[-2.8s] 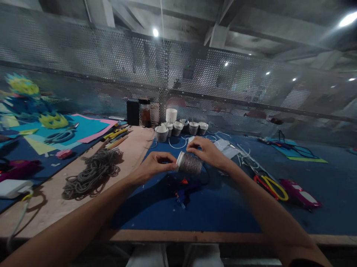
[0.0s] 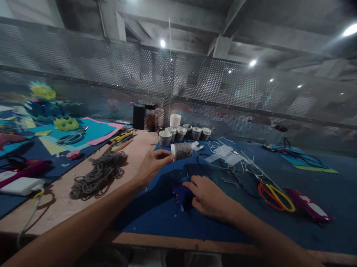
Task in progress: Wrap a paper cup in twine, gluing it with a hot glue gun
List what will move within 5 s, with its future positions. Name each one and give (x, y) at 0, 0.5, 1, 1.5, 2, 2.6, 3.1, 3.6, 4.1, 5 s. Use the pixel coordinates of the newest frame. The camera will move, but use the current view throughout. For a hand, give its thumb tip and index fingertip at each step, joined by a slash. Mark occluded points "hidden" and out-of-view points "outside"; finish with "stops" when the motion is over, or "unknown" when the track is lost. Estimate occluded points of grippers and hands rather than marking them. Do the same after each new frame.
twine-wrapped paper cup: (181, 151) (182, 154) (184, 154) (184, 154) (184, 154) (183, 153) (182, 153) (181, 153) (178, 151) (186, 161)
blue hot glue gun: (184, 194) (202, 161) (202, 161) (202, 162) (200, 164) (198, 166) (197, 166) (199, 167) (181, 200) (185, 200)
left hand: (174, 157)/(173, 156) (180, 162)/(177, 162) (179, 164)/(179, 165) (179, 163)/(178, 164) (179, 162)/(177, 162) (179, 161)/(177, 161) (177, 160)/(176, 160) (174, 157)/(174, 156) (172, 154)/(171, 154) (178, 162)/(177, 163)
right hand: (195, 197)/(184, 185) (197, 172)/(196, 170) (198, 170)/(201, 177) (197, 171)/(201, 179) (196, 172)/(199, 178) (195, 173)/(198, 179) (194, 175)/(200, 186) (197, 177)/(196, 173) (195, 202)/(181, 192) (192, 155)/(190, 154)

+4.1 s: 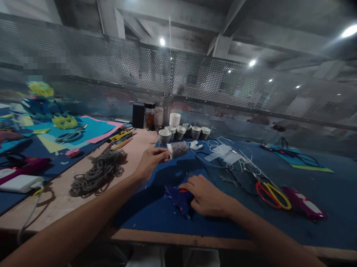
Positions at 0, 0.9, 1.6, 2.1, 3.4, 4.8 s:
twine-wrapped paper cup: (177, 150) (186, 159) (190, 165) (190, 166) (191, 167) (190, 160)
left hand: (171, 153)/(170, 153) (178, 160)/(177, 162) (181, 167)/(180, 168) (181, 167)/(180, 168) (182, 170)/(180, 169) (180, 165)/(179, 166)
right hand: (194, 200)/(180, 190) (191, 154)/(189, 153) (187, 147)/(186, 147) (191, 148)/(191, 149) (192, 151)/(192, 153) (194, 151)/(189, 153)

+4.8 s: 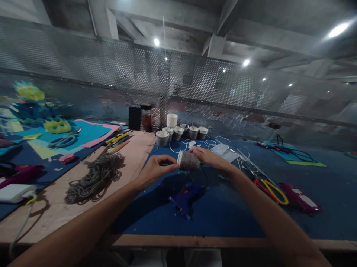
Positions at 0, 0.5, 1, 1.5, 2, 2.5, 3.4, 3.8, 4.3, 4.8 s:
twine-wrapped paper cup: (189, 161) (188, 163) (186, 158) (182, 153) (177, 151) (178, 151) (182, 154) stops
blue hot glue gun: (184, 199) (184, 199) (184, 199) (184, 199) (181, 199) (199, 165) stops
left hand: (178, 166)/(178, 167) (177, 163)/(177, 163) (177, 162)/(176, 163) (174, 158)/(174, 158) (172, 156)/(171, 155) (173, 157)/(172, 157) (179, 162)/(177, 163) stops
right hand: (192, 151)/(187, 153) (189, 173)/(188, 152) (191, 166)/(190, 155) (198, 161)/(197, 160) (196, 201)/(181, 189) (195, 174)/(194, 172) (195, 171)/(199, 171) stops

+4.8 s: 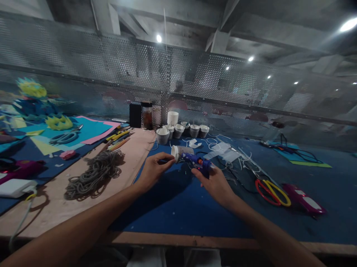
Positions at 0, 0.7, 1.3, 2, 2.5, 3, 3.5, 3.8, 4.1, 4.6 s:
twine-wrapped paper cup: (182, 153) (180, 153) (179, 153) (178, 153) (178, 153) (176, 151) (179, 154) (179, 155) (184, 159) (186, 163)
blue hot glue gun: (198, 162) (195, 165) (194, 166) (193, 168) (193, 169) (182, 199) (185, 199) stops
left hand: (178, 160)/(176, 160) (176, 158)/(175, 159) (174, 156)/(174, 156) (171, 155)/(172, 156) (170, 154)/(170, 156) (169, 152)/(168, 154) (170, 154)/(170, 156) (171, 155)/(172, 157) (175, 160)/(175, 161) (177, 163)/(177, 165)
right hand: (194, 169)/(197, 171) (193, 173)/(195, 171) (191, 173)/(194, 172) (190, 174)/(196, 176) (190, 175)/(196, 177) (196, 203)/(183, 188) (190, 162)/(191, 155) (191, 152)/(191, 153) (180, 143)/(179, 143) (181, 142)/(182, 143)

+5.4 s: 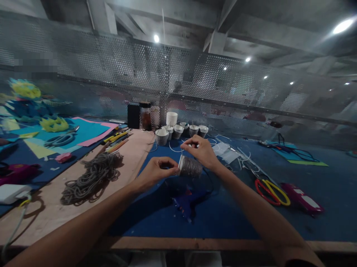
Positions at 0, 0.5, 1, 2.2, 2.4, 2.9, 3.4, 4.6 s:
twine-wrapped paper cup: (190, 167) (189, 165) (186, 156) (182, 155) (177, 151) (175, 149) (180, 153) (182, 154)
blue hot glue gun: (187, 202) (187, 202) (187, 202) (187, 202) (187, 202) (186, 199) (199, 166) (199, 163)
left hand: (180, 170)/(179, 170) (179, 169)/(178, 169) (176, 162)/(175, 162) (172, 157)/(172, 158) (170, 156)/(168, 156) (169, 155)/(168, 156) (175, 161)/(173, 160) (178, 164)/(177, 165)
right hand: (182, 146)/(183, 146) (184, 149)/(186, 150) (190, 154)/(187, 143) (201, 158)/(202, 151) (200, 185)/(191, 175) (196, 200)/(187, 192) (192, 173)/(195, 176) (194, 169)/(197, 170)

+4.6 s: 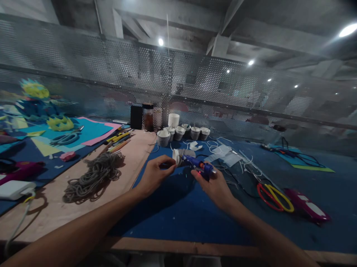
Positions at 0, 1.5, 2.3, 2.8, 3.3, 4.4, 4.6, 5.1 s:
twine-wrapped paper cup: (183, 156) (182, 156) (180, 156) (179, 155) (179, 155) (187, 161) (187, 165) (189, 169)
blue hot glue gun: (200, 165) (198, 169) (196, 170) (195, 171) (195, 172) (190, 203) stops
left hand: (179, 165)/(178, 166) (177, 163)/(176, 163) (175, 160)/(174, 160) (173, 159)/(173, 160) (172, 157)/(171, 158) (178, 165)/(176, 166) (179, 168)/(178, 168) (180, 170)/(179, 171)
right hand: (194, 171)/(197, 172) (192, 174)/(196, 175) (191, 176)/(195, 177) (190, 177)/(196, 179) (192, 180)/(196, 182) (190, 153)/(183, 150) (189, 156)/(187, 156) (189, 156)/(186, 155)

